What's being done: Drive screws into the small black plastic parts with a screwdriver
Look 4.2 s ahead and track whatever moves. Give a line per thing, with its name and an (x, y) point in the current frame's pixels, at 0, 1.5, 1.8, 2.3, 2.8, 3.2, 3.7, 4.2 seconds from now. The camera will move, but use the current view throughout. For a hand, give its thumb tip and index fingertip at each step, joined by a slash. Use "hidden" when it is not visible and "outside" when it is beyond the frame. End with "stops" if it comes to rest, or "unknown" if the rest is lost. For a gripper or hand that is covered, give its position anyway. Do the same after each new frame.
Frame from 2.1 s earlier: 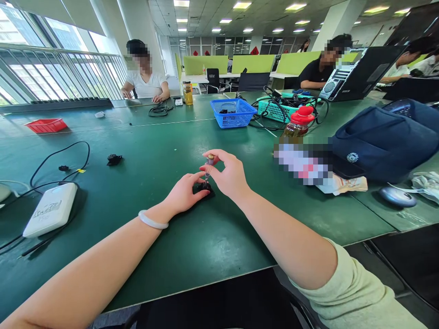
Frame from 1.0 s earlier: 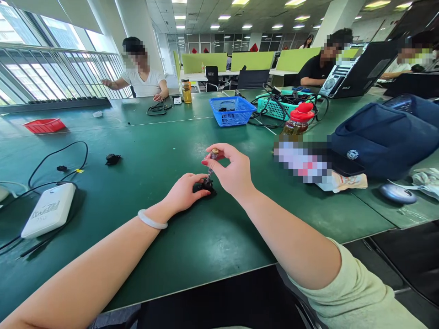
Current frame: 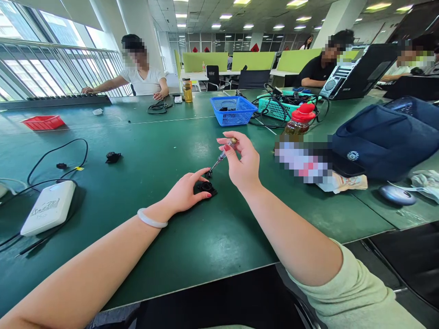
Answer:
small screwdriver: (223, 154) (206, 172) (205, 168) (205, 169) (209, 170) (218, 157) (214, 161) (226, 157)
black plastic base part: (204, 189) (204, 189) (205, 189) (203, 189) (205, 189) (201, 181) (200, 187) (194, 186)
left hand: (210, 194)/(210, 169) (208, 197)/(205, 164) (208, 196)/(205, 163) (209, 197)/(204, 163) (207, 197)/(206, 162) (203, 186)/(201, 161) (200, 180)/(197, 171) (200, 185)/(204, 179)
right hand: (225, 144)/(223, 136) (207, 167)/(195, 167) (201, 168)/(199, 164) (205, 166)/(196, 162) (209, 163)/(199, 159) (219, 152)/(215, 147) (218, 153)/(214, 153) (231, 147)/(227, 144)

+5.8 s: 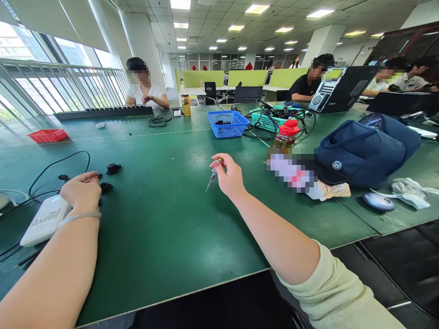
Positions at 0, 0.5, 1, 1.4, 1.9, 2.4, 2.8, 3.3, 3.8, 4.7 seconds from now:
black plastic base part: (106, 188) (106, 188) (106, 188) (106, 188) (106, 188) (106, 188) (106, 188) (106, 188) (116, 183) (137, 173)
right hand: (216, 164)/(212, 161) (215, 164)/(210, 162) (215, 165)/(210, 162) (215, 165)/(210, 163) (214, 166)/(209, 162) (213, 166)/(208, 163) (213, 166)/(208, 163) (213, 166)/(208, 164) (213, 166)/(208, 163) (204, 176)/(199, 165)

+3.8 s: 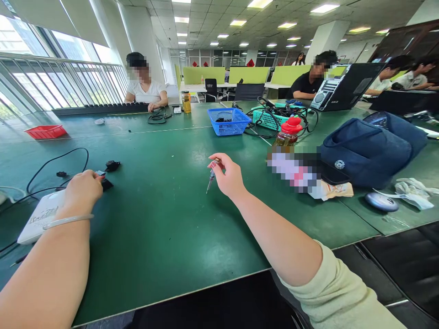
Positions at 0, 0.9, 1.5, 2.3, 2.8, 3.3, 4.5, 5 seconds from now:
small screwdriver: (212, 175) (207, 175) (205, 171) (205, 171) (203, 172) (205, 172) stops
black plastic base part: (115, 181) (136, 171) (202, 190) (200, 190) stops
right hand: (214, 164)/(208, 161) (204, 174)/(200, 163) (203, 173)/(201, 162) (204, 174)/(197, 162) (203, 174)/(196, 162) (205, 173)/(198, 159) (206, 168)/(200, 160) (202, 168)/(205, 165)

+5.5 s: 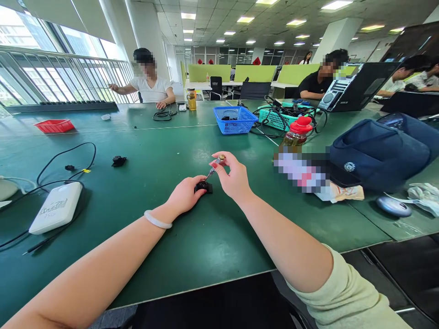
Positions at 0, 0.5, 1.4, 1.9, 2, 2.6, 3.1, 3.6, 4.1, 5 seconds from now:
small screwdriver: (215, 167) (214, 167) (212, 168) (217, 168) (219, 165) (214, 169) (215, 172) (221, 171) (221, 170) (224, 169)
right hand: (213, 162)/(212, 159) (213, 163)/(211, 159) (214, 166)/(204, 152) (212, 162)/(216, 149) (216, 158)/(219, 146) (208, 165)/(209, 159) (206, 165)/(216, 169) (216, 155)/(221, 172) (222, 152)/(226, 168) (226, 151)/(229, 168)

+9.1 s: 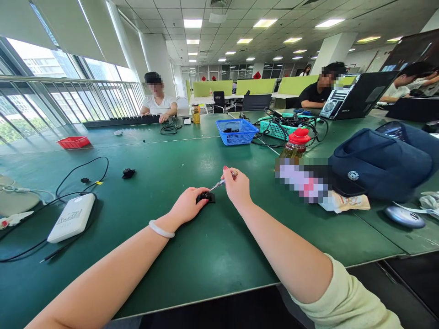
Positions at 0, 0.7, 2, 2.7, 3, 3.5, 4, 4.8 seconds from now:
right hand: (225, 166)/(224, 181) (224, 169)/(222, 180) (210, 177)/(212, 188) (223, 168)/(225, 183) (222, 169)/(225, 184) (221, 170)/(224, 185) (212, 177)/(217, 189) (218, 170)/(223, 185)

